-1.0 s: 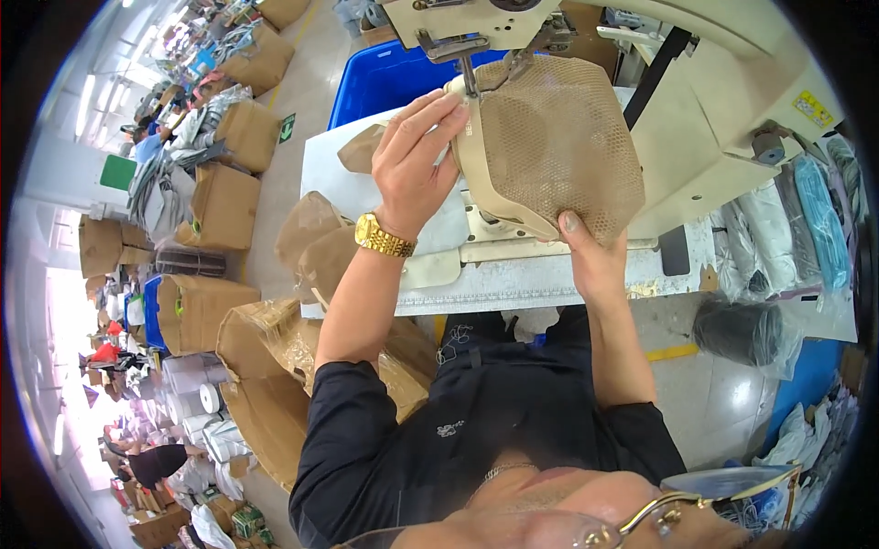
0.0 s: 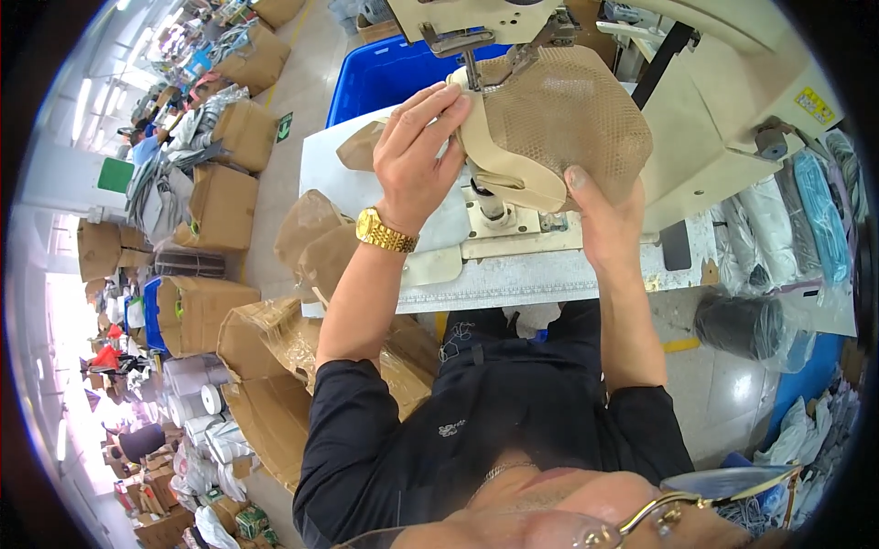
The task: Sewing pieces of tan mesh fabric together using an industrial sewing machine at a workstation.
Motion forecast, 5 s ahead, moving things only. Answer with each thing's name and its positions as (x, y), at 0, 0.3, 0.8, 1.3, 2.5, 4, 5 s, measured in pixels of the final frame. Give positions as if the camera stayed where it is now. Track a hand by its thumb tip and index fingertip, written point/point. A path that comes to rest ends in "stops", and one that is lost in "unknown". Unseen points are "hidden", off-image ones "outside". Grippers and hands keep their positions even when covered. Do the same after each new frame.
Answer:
tan mesh fabric piece with beige trim: (552, 128) (551, 124) (547, 121) (549, 111) (517, 167) (471, 189) (464, 169)
left hand: (454, 124)/(467, 100) (457, 125)/(469, 103) (464, 125)/(472, 106) (468, 120)/(477, 103) (494, 148)/(463, 132) (468, 114)/(436, 91) (462, 107)/(440, 84)
right hand: (572, 167)/(578, 137) (570, 159)/(577, 128) (556, 144)/(556, 121) (610, 116)/(636, 78) (527, 162)/(530, 175) (488, 146)/(497, 90) (490, 129)/(490, 84)

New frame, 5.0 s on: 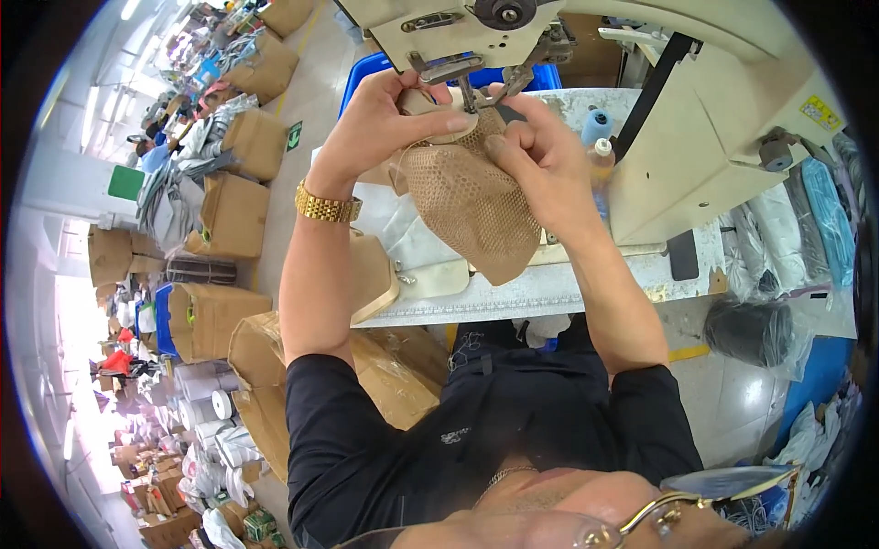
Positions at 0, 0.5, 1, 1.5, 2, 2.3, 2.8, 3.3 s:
tan mesh fabric piece with beige trim: (467, 185) (455, 158) (466, 154) (480, 156) (488, 154) (496, 148) stops
left hand: (463, 124)/(441, 100) (459, 117)/(436, 105) (452, 117)/(446, 102) (463, 125)/(444, 111) (465, 120)/(445, 113) (467, 114)/(446, 112) (464, 103)/(445, 106) (462, 103)/(443, 111)
right hand: (491, 146)/(491, 99) (447, 220)/(454, 179) (495, 190)/(500, 175) (496, 129)/(498, 105) (505, 121)/(502, 102) (520, 123)/(505, 102) (532, 118)/(512, 94) (532, 116)/(515, 91)

